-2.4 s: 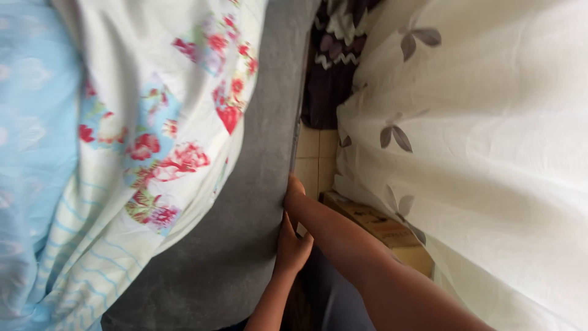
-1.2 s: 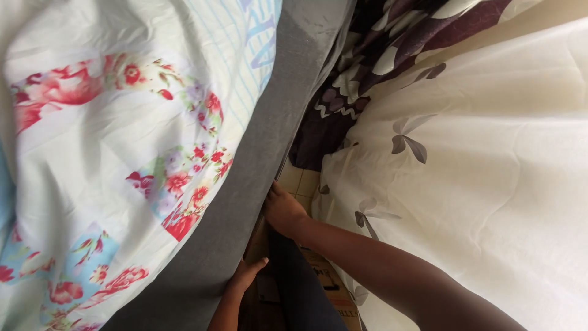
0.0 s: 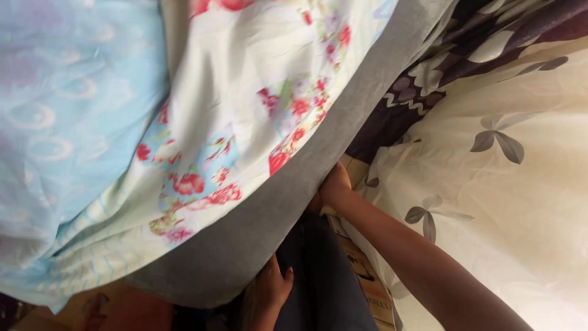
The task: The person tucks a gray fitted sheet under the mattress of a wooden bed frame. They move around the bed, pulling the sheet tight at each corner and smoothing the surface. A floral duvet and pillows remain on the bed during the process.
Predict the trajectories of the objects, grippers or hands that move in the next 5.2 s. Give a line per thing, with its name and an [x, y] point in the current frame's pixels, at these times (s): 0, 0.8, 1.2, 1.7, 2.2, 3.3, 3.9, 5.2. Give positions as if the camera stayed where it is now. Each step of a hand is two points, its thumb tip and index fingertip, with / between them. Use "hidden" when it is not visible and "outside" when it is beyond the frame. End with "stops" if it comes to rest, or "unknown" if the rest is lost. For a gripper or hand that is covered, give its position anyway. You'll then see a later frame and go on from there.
gray fitted sheet: [289, 193] [295, 189] [308, 162] [332, 123] [365, 82] [400, 13] outside outside
left hand: [291, 268]/[266, 240] [296, 252]/[273, 233] [314, 255]/[291, 224] [344, 219]/[323, 180] [356, 185]/[345, 142] [411, 94]/[385, 75] [403, 101]/[381, 86] [421, 90]/[388, 73]
right hand: [321, 195]/[312, 168] [277, 227]/[276, 208] [304, 233]/[291, 218] [334, 177]/[325, 160] [362, 170]/[345, 147] [426, 64]/[426, 38] [419, 70]/[412, 48] [431, 52]/[414, 39]

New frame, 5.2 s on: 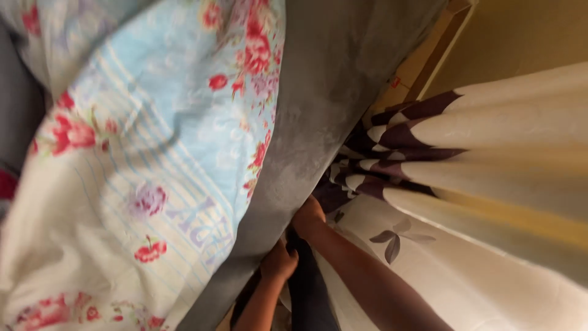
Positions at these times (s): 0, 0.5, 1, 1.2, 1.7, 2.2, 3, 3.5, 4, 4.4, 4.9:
gray fitted sheet: [317, 120] [330, 68] [339, 51] [337, 45] [341, 42] [340, 56] [336, 37] [333, 39] [335, 21] [332, 26] [320, 16]
left hand: [296, 250]/[274, 227] [312, 245]/[289, 215] [327, 223]/[306, 188] [330, 213]/[306, 183] [337, 207]/[310, 177] [340, 194]/[325, 181] [351, 188]/[322, 167] [390, 133]/[364, 101] [407, 100]/[382, 70] [407, 96]/[384, 88] [400, 104]/[375, 94]
right hand: [299, 225]/[291, 206] [311, 225]/[294, 206] [319, 188]/[308, 170] [322, 185]/[313, 170] [343, 185]/[322, 165] [344, 162]/[335, 148] [372, 123]/[363, 105] [365, 114]/[356, 105] [408, 90]/[408, 62] [418, 71]/[408, 46] [395, 62]/[391, 55]

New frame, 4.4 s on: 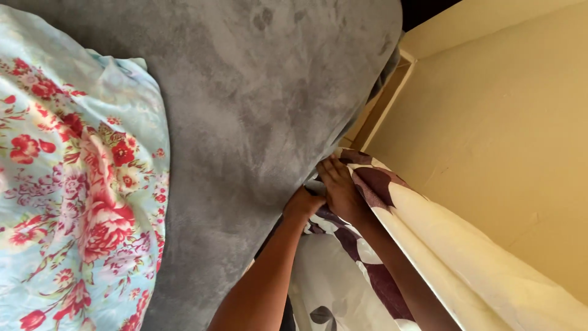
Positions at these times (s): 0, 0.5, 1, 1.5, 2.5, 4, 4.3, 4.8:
gray fitted sheet: [243, 129] [241, 102] [236, 98] [247, 78] [249, 81] [263, 24] [256, 39] [248, 49]
left hand: [327, 200]/[309, 180] [327, 193]/[306, 174] [324, 216]/[305, 186] [337, 203]/[319, 165] [342, 172]/[320, 147] [379, 144]/[358, 105] [373, 120]/[350, 92] [371, 122]/[353, 100]
right hand: [330, 189]/[319, 164] [315, 163]/[311, 153] [312, 155]/[307, 143] [325, 169]/[312, 154] [331, 134]/[326, 119] [378, 95]/[377, 77] [381, 100]/[377, 85] [364, 79]/[358, 68]

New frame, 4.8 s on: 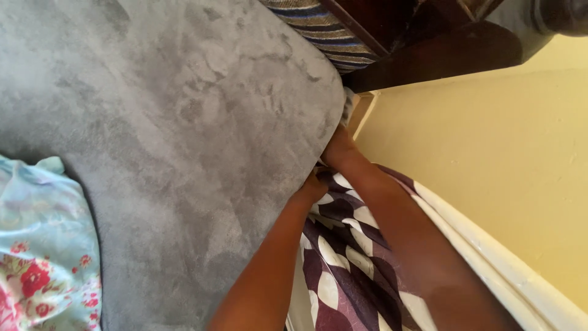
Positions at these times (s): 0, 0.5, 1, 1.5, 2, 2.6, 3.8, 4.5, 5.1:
gray fitted sheet: [179, 143] [184, 129] [197, 129] [190, 114] [191, 100] [152, 64] [10, 208] [10, 208] outside
light blue floral duvet: [44, 253] [44, 253] [44, 253] [44, 253] [44, 253] [44, 253] [44, 253] [44, 253] outside
left hand: [328, 179]/[311, 154] [329, 198]/[317, 160] [345, 160]/[329, 139] [341, 161]/[321, 140] [342, 170]/[320, 149] [316, 234]/[308, 199] outside outside outside
right hand: [317, 145]/[312, 131] [323, 153]/[310, 133] [346, 120]/[342, 116] [344, 80]/[326, 88] [314, 89]/[328, 81] [272, 139]/[315, 85] outside outside outside

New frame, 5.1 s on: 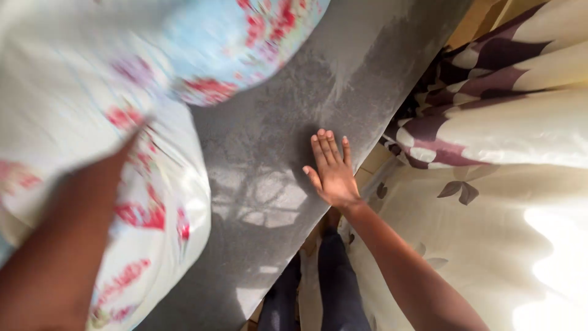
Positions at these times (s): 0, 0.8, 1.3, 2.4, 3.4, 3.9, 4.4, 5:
gray fitted sheet: [285, 147] [274, 166] [273, 180] [204, 289] [172, 318] outside outside outside
light blue floral duvet: [138, 129] [61, 285] stops
left hand: [178, 119]/[151, 102] [264, 257]/[256, 242] [239, 283]/[210, 266] outside outside/[138, 325] outside outside outside
right hand: [307, 168]/[318, 138] [286, 192]/[293, 167] [263, 232]/[258, 208] outside/[168, 306] outside/[152, 312] [212, 280]/[217, 266] [203, 291]/[205, 270] [194, 306]/[200, 282]

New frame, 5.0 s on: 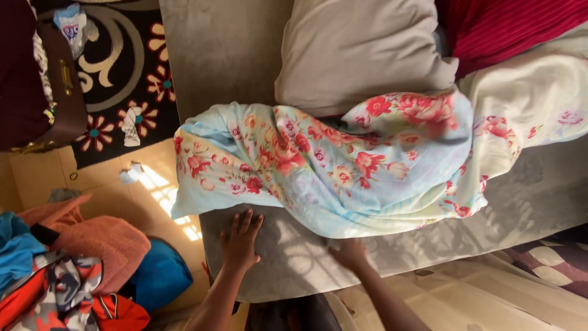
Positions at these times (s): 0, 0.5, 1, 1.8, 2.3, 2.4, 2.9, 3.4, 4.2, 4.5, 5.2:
gray fitted sheet: [303, 257] [307, 255] [291, 247] [225, 76] stops
light blue floral duvet: [367, 165] [367, 165] [367, 165] [367, 165] [367, 165] [367, 165] [367, 165] [349, 171] [334, 213] stops
left hand: [258, 259]/[261, 216] [261, 259]/[264, 216] [263, 255]/[263, 220] [266, 267]/[264, 229] [268, 272]/[262, 242] [268, 274]/[262, 244] [250, 288]/[252, 261] [219, 247]/[226, 224] [229, 202]/[243, 178] [230, 203]/[244, 176] [162, 27]/[156, 28]
right hand: [328, 251]/[338, 237] [323, 253]/[326, 250] [318, 252]/[327, 244] [318, 252]/[330, 239] [318, 251]/[331, 238] [318, 251]/[331, 239] [285, 225]/[300, 217] [310, 201]/[314, 200] [268, 272]/[276, 264] [266, 160]/[274, 168] [218, 120]/[263, 130]

